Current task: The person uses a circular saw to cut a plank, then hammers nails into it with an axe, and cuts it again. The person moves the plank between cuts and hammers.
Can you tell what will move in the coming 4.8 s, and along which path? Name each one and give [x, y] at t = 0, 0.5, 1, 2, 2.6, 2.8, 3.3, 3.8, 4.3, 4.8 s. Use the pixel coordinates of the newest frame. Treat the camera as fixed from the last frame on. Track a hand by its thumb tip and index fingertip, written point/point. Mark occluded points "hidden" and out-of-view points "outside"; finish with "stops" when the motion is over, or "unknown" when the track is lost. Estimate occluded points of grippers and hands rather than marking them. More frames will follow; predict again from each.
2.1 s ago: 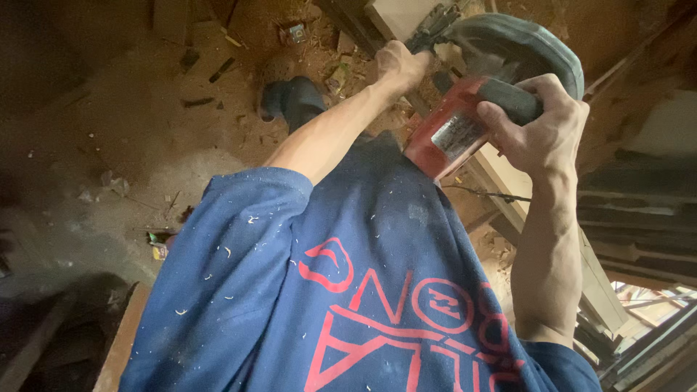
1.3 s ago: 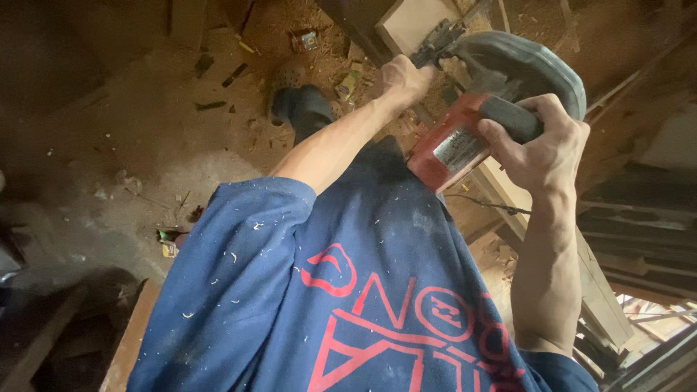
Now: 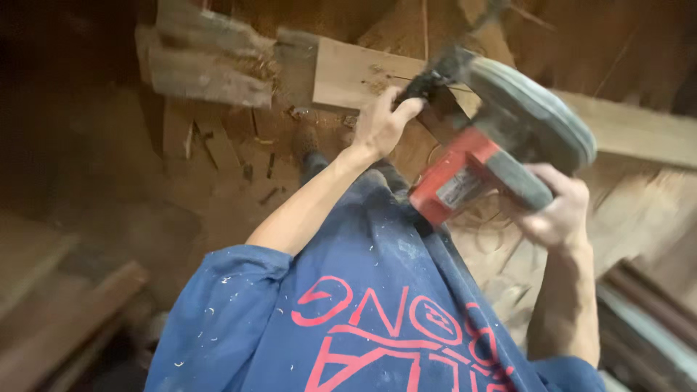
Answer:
red and grey circular saw: [490, 139] [468, 269] [394, 248] [371, 225] [373, 224] [373, 224] [373, 224] [373, 224] [373, 224] hidden
left hand: [411, 108]/[404, 99] [402, 189]/[402, 185] [325, 185]/[319, 175] [358, 193]/[354, 186] [368, 189]/[366, 195] [392, 180]/[388, 187] [450, 175]/[441, 172] [521, 191]/[523, 177] [511, 158]/[513, 151] [511, 137]/[519, 134]
right hand: [502, 193]/[514, 170] [485, 281]/[497, 271] [424, 265]/[429, 262] [380, 227]/[385, 228] [400, 233]/[401, 228] [412, 232]/[412, 226] [467, 204]/[467, 200] [512, 199]/[509, 197] [521, 162]/[516, 164] [514, 141]/[513, 142]

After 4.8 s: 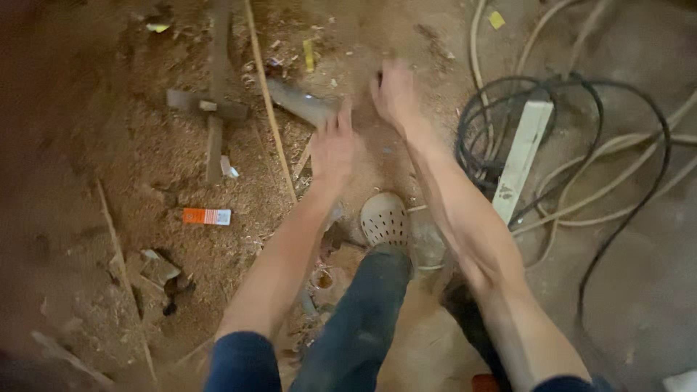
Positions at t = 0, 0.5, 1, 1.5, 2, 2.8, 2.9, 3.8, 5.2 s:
axe with wooden handle: [289, 99] [292, 106] [388, 254] hidden outside outside outside outside outside
thin wooden stick: [270, 109] [277, 120] [272, 156] [434, 129] stops
left hand: [354, 132]/[345, 101] [282, 151]/[279, 157] [350, 318]/[339, 297] outside outside outside outside outside outside
right hand: [373, 78]/[378, 74] [317, 149]/[329, 110] [411, 342]/[403, 342] unknown

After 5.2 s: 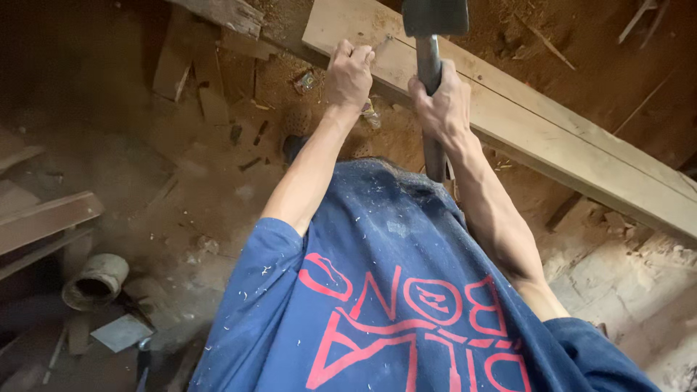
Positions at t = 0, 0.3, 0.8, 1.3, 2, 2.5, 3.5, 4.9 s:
axe with wooden handle: [431, 63] [410, 64] outside [450, 68] [435, 96] [428, 108] outside [418, 90]
long pale plank with saw cut: [523, 120] [523, 120] [523, 120] [523, 120] [533, 121] [532, 128] [538, 168] [538, 168]
long bent metal nail: [381, 45] [377, 47] [382, 44] [387, 41] [385, 11] [374, 55] [379, 51] [383, 53]
left hand: [374, 53]/[370, 51] [369, 55]/[368, 49] [372, 53]/[370, 54] [370, 56]/[368, 57] [370, 16]/[369, 0] [361, 62]/[357, 59] [360, 63]/[359, 60] [367, 47]/[360, 49]
right hand: [416, 82]/[431, 71] [410, 89]/[423, 76] outside [432, 102]/[448, 91] [417, 118]/[431, 105] [411, 129]/[424, 121] outside [414, 120]/[422, 108]

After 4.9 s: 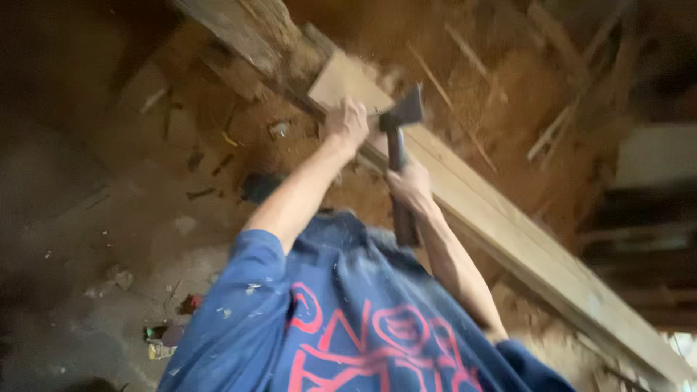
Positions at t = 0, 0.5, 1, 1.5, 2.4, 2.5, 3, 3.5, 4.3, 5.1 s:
axe with wooden handle: [397, 147] [442, 127] [391, 145] [401, 154] [400, 156] [399, 156] [398, 153] [401, 151] [453, 131] [413, 148]
long bent metal nail: [372, 113] [371, 113] [369, 112] [371, 111] [368, 94] [368, 91] [367, 111] [365, 111] [368, 111] [369, 117]
left hand: [362, 105]/[354, 105] [358, 108]/[354, 113] [359, 109]/[353, 108] [362, 113]/[357, 119] [354, 93]/[353, 89] [354, 91]/[355, 86] [356, 113]/[352, 111] [354, 114]/[348, 113] [357, 116]/[351, 120] [356, 121]/[352, 121]
right hand: [391, 170]/[397, 163] [419, 149]/[425, 145] [384, 171]/[393, 159] [388, 176]/[401, 170] [384, 170]/[397, 158] [383, 171]/[398, 158] [383, 171]/[399, 159] [386, 176]/[393, 167] [423, 158]/[435, 149] [406, 167]/[411, 160]

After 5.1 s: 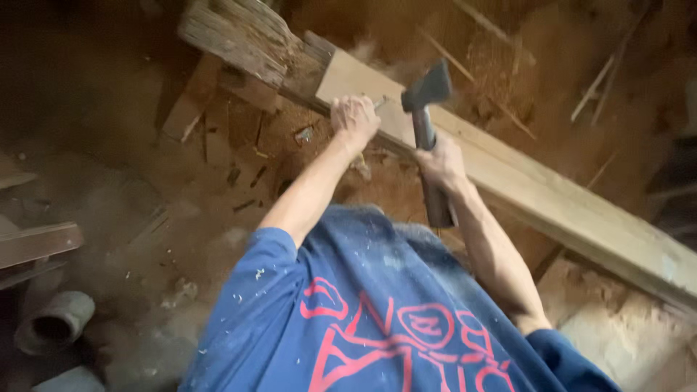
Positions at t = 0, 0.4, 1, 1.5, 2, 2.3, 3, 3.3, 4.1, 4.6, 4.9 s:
axe with wooden handle: [426, 127] [580, 63] [415, 147] [480, 174] [483, 179] [484, 178] [504, 157] [467, 155] [478, 161] [469, 173] [470, 172]
long pale plank with saw cut: [517, 180] [517, 180] [517, 180] [517, 180] [517, 180] [517, 180] [517, 180] [517, 180] [517, 180] [517, 180] [525, 165]
long bent metal nail: [379, 105] [377, 92] [384, 116] [445, 131] [452, 127] [456, 125] [450, 126] [446, 127] [448, 128] [444, 118] [447, 101]
left hand: [367, 110]/[362, 112] [363, 98]/[362, 106] [369, 116]/[371, 118] [428, 130]/[424, 128] [444, 144]/[445, 145] [444, 125]/[441, 123] [434, 120]/[431, 119] [429, 128]/[428, 125] [428, 125]/[432, 117] [423, 117]/[426, 114] [430, 96]/[434, 94]
right hand: [420, 148]/[426, 141] [532, 57]/[549, 40] [404, 167]/[416, 156] [459, 187]/[465, 187] [465, 191]/[465, 190] [465, 191]/[466, 189] [482, 176]/[497, 168] [467, 184]/[476, 176] [458, 182]/[473, 171] [452, 186]/[465, 181] [454, 185]/[468, 181]

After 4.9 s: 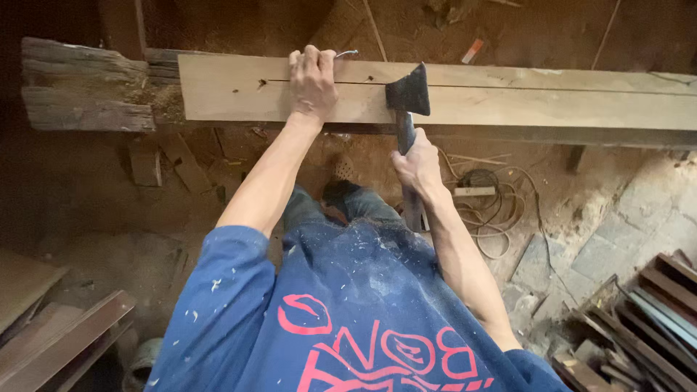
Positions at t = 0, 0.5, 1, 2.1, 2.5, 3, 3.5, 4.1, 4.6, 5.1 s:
axe with wooden handle: [407, 125] [401, 140] [404, 141] [463, 96] [388, 150] [416, 144] [419, 139] [417, 135] [426, 121] [449, 113]
long pale plank with saw cut: [463, 95] [478, 101] [476, 110] [486, 124] stops
long bent metal nail: [345, 53] [359, 94] [357, 94] [363, 98] [365, 94] [363, 97] [363, 98] [366, 96] [369, 94] [376, 90]
left hand: [323, 57]/[326, 52] [347, 92]/[339, 92] [345, 93]/[336, 99] [349, 110]/[348, 108] [360, 103]/[358, 105] [350, 104]/[345, 106] [347, 106]/[346, 117] [359, 101]/[357, 96] [357, 112]/[353, 110] [360, 106]/[354, 110]
right hand: [394, 150]/[411, 136] [395, 163]/[410, 151] [391, 164]/[405, 150] [431, 121]/[440, 113] [379, 173]/[384, 156] [400, 161]/[415, 153] [399, 158]/[408, 153] [403, 157]/[408, 137] [409, 150]/[416, 144] [401, 150]/[415, 134]

